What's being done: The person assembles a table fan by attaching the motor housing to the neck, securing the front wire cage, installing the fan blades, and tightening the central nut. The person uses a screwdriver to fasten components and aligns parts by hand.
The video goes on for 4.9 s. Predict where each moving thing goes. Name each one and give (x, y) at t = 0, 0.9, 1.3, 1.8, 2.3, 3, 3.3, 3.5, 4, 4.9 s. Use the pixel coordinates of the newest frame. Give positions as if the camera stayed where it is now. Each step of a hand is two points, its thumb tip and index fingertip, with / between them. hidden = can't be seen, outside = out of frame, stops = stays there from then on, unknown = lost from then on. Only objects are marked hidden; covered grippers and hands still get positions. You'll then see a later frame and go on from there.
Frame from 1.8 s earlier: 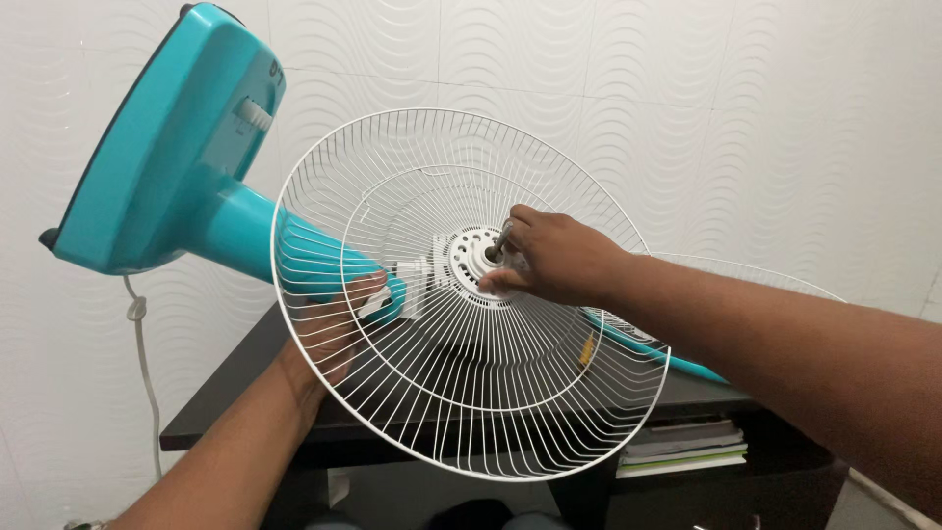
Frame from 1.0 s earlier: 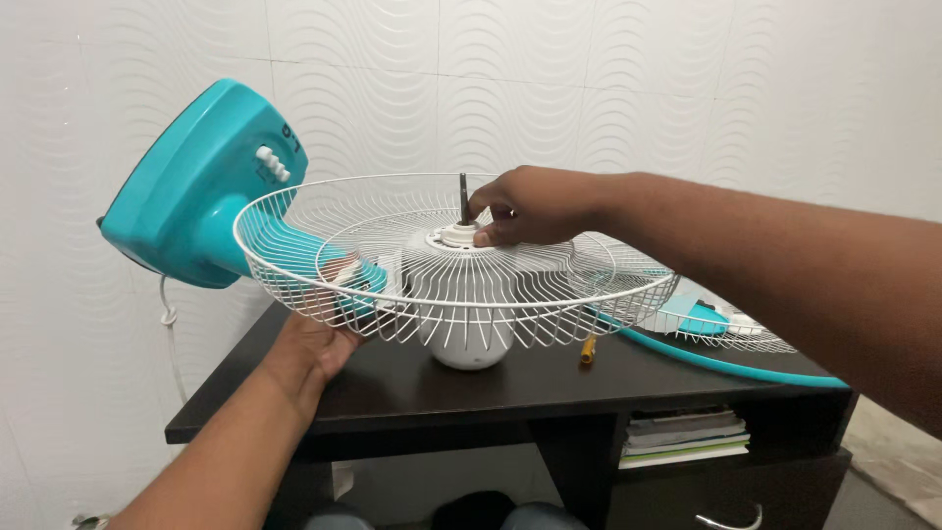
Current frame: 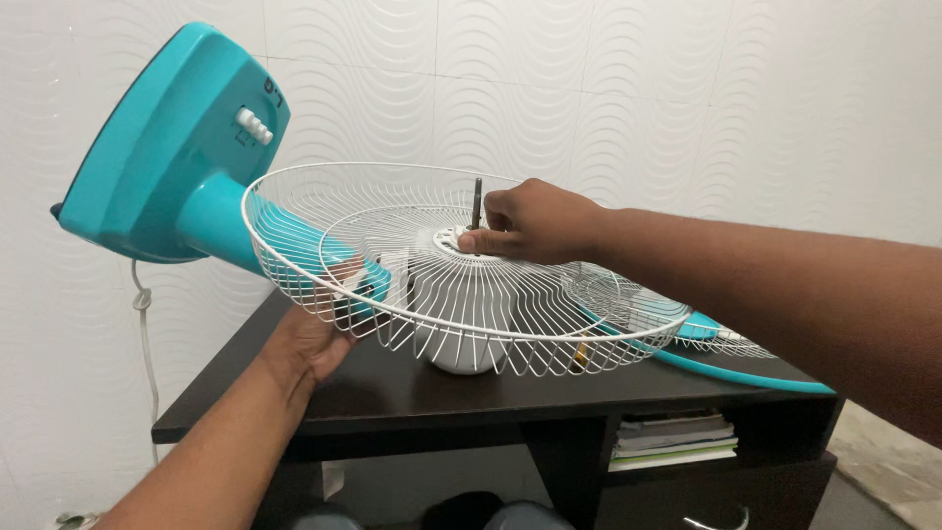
white plastic cage lock nut: (474, 238) (478, 248) (476, 246) (486, 246) (488, 252) (481, 241) (481, 247) (481, 250) (480, 257) (483, 246)
right hand: (460, 248)/(504, 243) (510, 266)/(465, 236) (472, 254)/(467, 238) (457, 238)/(505, 238) (495, 276)/(479, 240) (452, 249)/(499, 242) (500, 269)/(486, 236) (500, 271)/(487, 243) (486, 280)/(501, 249) (453, 256)/(525, 266)

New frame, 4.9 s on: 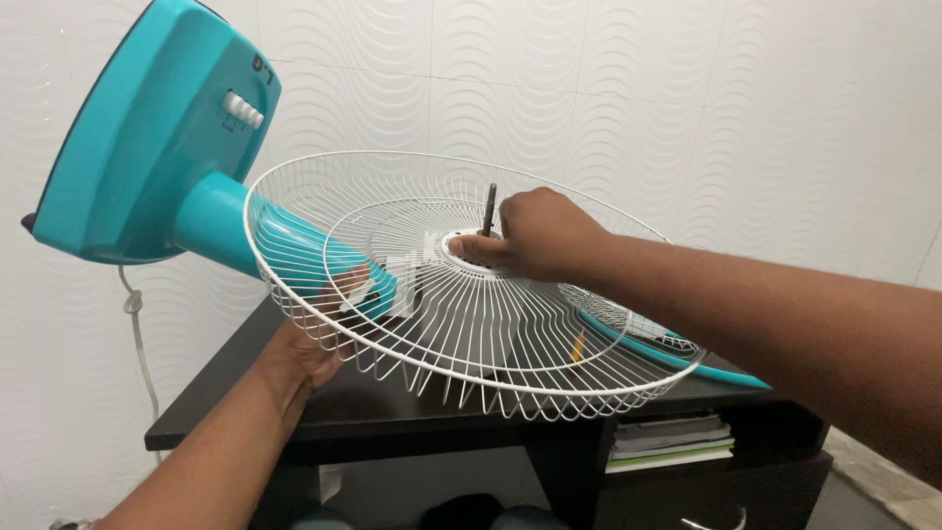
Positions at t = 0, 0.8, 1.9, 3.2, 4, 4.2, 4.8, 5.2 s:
white plastic cage lock nut: (483, 243) (488, 242) (485, 249) (485, 244) (488, 259) (481, 259) (482, 260) (477, 267)
left hand: (364, 272)/(370, 285) (367, 271)/(375, 278) (358, 269)/(365, 271) (365, 269)/(375, 276) (368, 290)/(374, 282) (375, 295)/(375, 288) (233, 229)/(254, 261) (228, 240)/(230, 272)
right hand: (452, 254)/(526, 264) (462, 254)/(525, 265) (498, 268)/(498, 231) (466, 262)/(521, 254) (464, 290)/(512, 255) (455, 280)/(507, 256) (459, 247)/(500, 250) (468, 250)/(498, 261)

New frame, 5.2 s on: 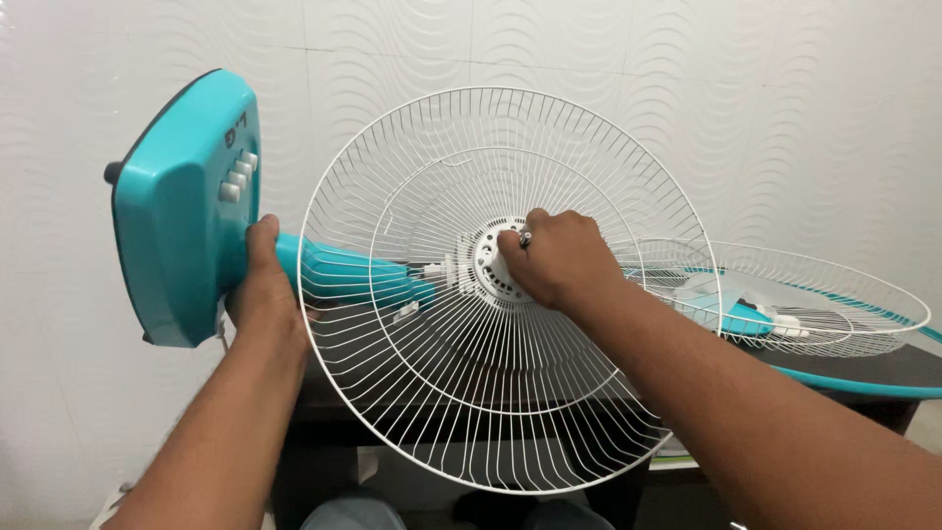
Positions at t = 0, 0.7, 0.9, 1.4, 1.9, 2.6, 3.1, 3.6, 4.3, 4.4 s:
teal table fan with white rear wire cage: (418, 277) (423, 258) (431, 260) (428, 244) (430, 231) (417, 245) (416, 247) (419, 233) stops
white plastic cage lock nut: (518, 250) (503, 222) (513, 228) (520, 232) (522, 241) (512, 242) (509, 240) (511, 231) stops
left hand: (272, 214)/(275, 246) (270, 220)/(320, 259) (280, 228)/(332, 285) (315, 233)/(358, 273) (314, 203)/(340, 218) (318, 189)/(344, 200) (317, 198)/(341, 213) (309, 204)/(337, 214) (298, 206)/(398, 257) (316, 206)/(395, 254)
right hand: (510, 232)/(541, 244) (493, 201)/(525, 215) (503, 209)/(535, 220) (517, 212)/(544, 221) (529, 228)/(545, 226) (512, 217)/(531, 223) (507, 213)/(538, 219) (512, 202)/(542, 203) (507, 205)/(541, 206) (503, 211)/(540, 206)

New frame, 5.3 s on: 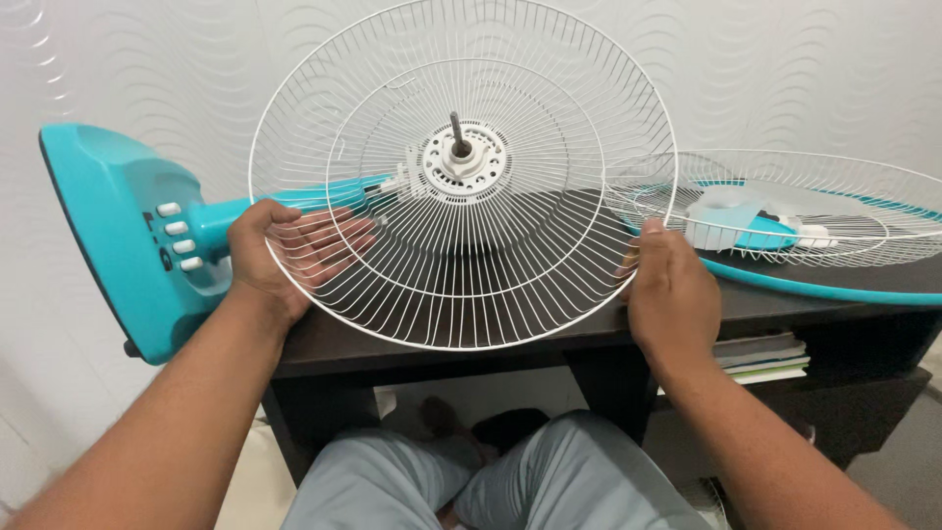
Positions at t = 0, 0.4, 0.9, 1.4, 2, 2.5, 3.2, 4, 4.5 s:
teal table fan with white rear wire cage: (374, 188) (378, 184) (380, 182) (375, 187) (373, 190) (398, 188) (402, 184) stops
translucent three-blade fan propeller: (721, 216) (721, 216) (721, 216) (721, 216) (721, 216) (721, 216) (721, 216) (735, 209) (742, 198)
left hand: (291, 206)/(348, 211) (296, 187)/(353, 200) (310, 186)/(358, 191) (330, 234)/(352, 211) (333, 232)/(348, 211) (349, 218)/(371, 200) (322, 195)/(344, 201) (313, 188)/(344, 205) (311, 189)/(343, 206)
right hand: (654, 223)/(648, 247) (651, 220)/(621, 272) (648, 214)/(625, 273) (649, 202)/(634, 274) (667, 194)/(637, 275) (668, 216)/(688, 259) (749, 173)/(722, 231) (747, 207)/(769, 230) (773, 184)/(771, 199)

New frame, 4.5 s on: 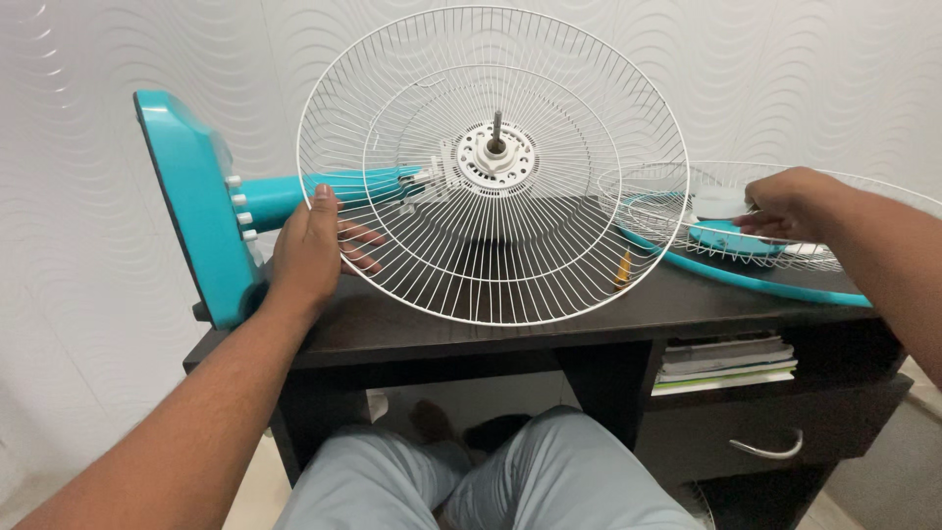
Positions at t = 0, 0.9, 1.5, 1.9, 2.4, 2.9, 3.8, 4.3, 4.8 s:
translucent three-blade fan propeller: (721, 209) (755, 128) (730, 86) (516, 82) (494, 99) stops
right hand: (749, 197)/(748, 211) (784, 132)/(798, 143) (745, 94)/(746, 134) (550, 146)/(586, 155) (540, 170)/(555, 159) (536, 183)/(553, 174) (541, 170)/(559, 159) (552, 164)/(581, 141) (546, 167)/(576, 82)

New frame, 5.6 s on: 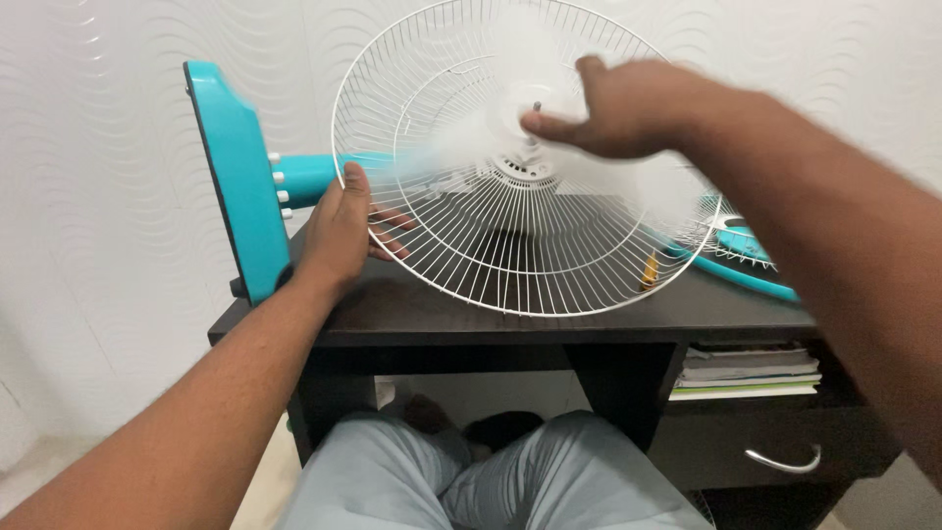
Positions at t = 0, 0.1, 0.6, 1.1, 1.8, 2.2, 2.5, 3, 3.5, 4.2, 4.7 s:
white round blade cap nut: (838, 243) (838, 243) (838, 243) (838, 243) (838, 243) (838, 243) (837, 238) (847, 227) (803, 103) (537, 56) (525, 92)
right hand: (554, 125)/(588, 55) (600, 88)/(628, 55) outside/(772, 13) (785, 50)/(780, 71) (857, 209)/(855, 201) (846, 233)/(843, 213) (833, 241)/(832, 227) (846, 232)/(862, 212) (778, 114)/(805, 100) (554, 54)/(540, 53) (535, 86)/(526, 61)

